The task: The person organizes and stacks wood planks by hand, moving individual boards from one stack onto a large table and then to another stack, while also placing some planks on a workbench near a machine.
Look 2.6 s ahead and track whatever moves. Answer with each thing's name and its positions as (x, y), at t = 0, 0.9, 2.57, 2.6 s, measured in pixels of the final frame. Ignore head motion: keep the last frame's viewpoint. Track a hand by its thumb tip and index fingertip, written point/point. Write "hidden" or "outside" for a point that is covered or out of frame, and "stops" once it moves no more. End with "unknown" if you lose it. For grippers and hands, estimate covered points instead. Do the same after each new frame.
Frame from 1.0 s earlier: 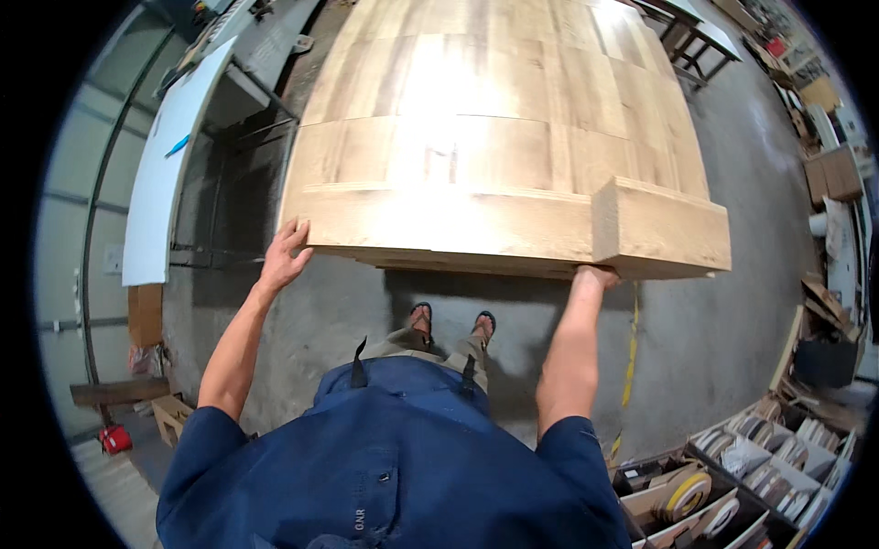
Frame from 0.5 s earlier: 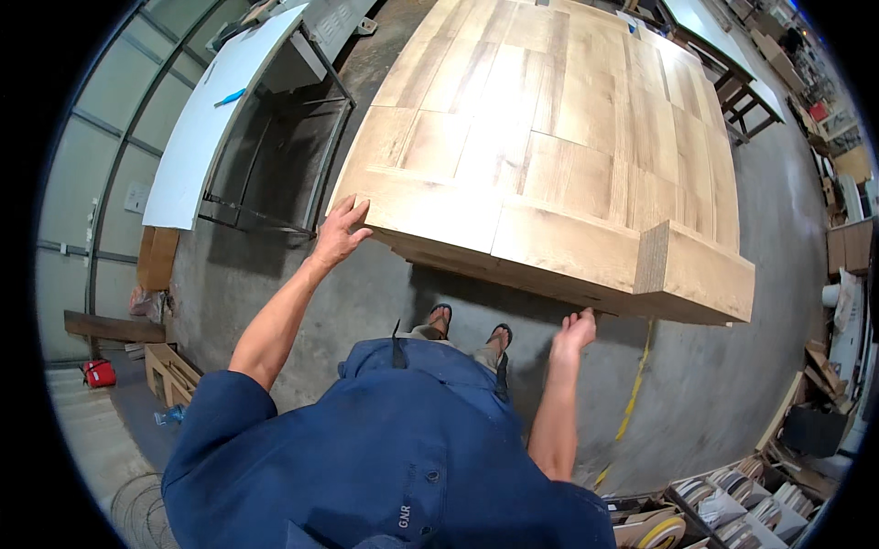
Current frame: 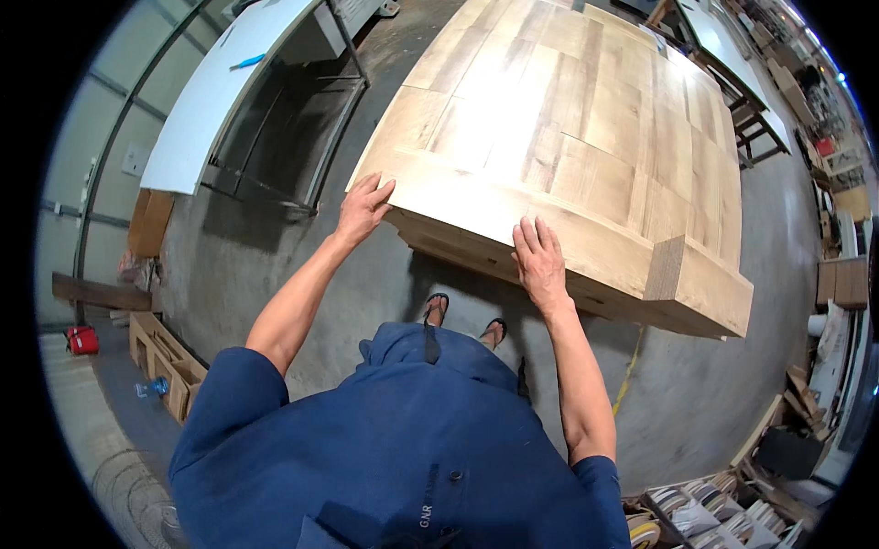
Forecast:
left hand: (388, 208)/(393, 183) (398, 214)/(400, 186) (373, 254)/(360, 238) (380, 262)/(369, 248)
right hand: (519, 256)/(519, 228) (525, 252)/(520, 234) (620, 348)/(626, 339) (632, 352)/(637, 346)

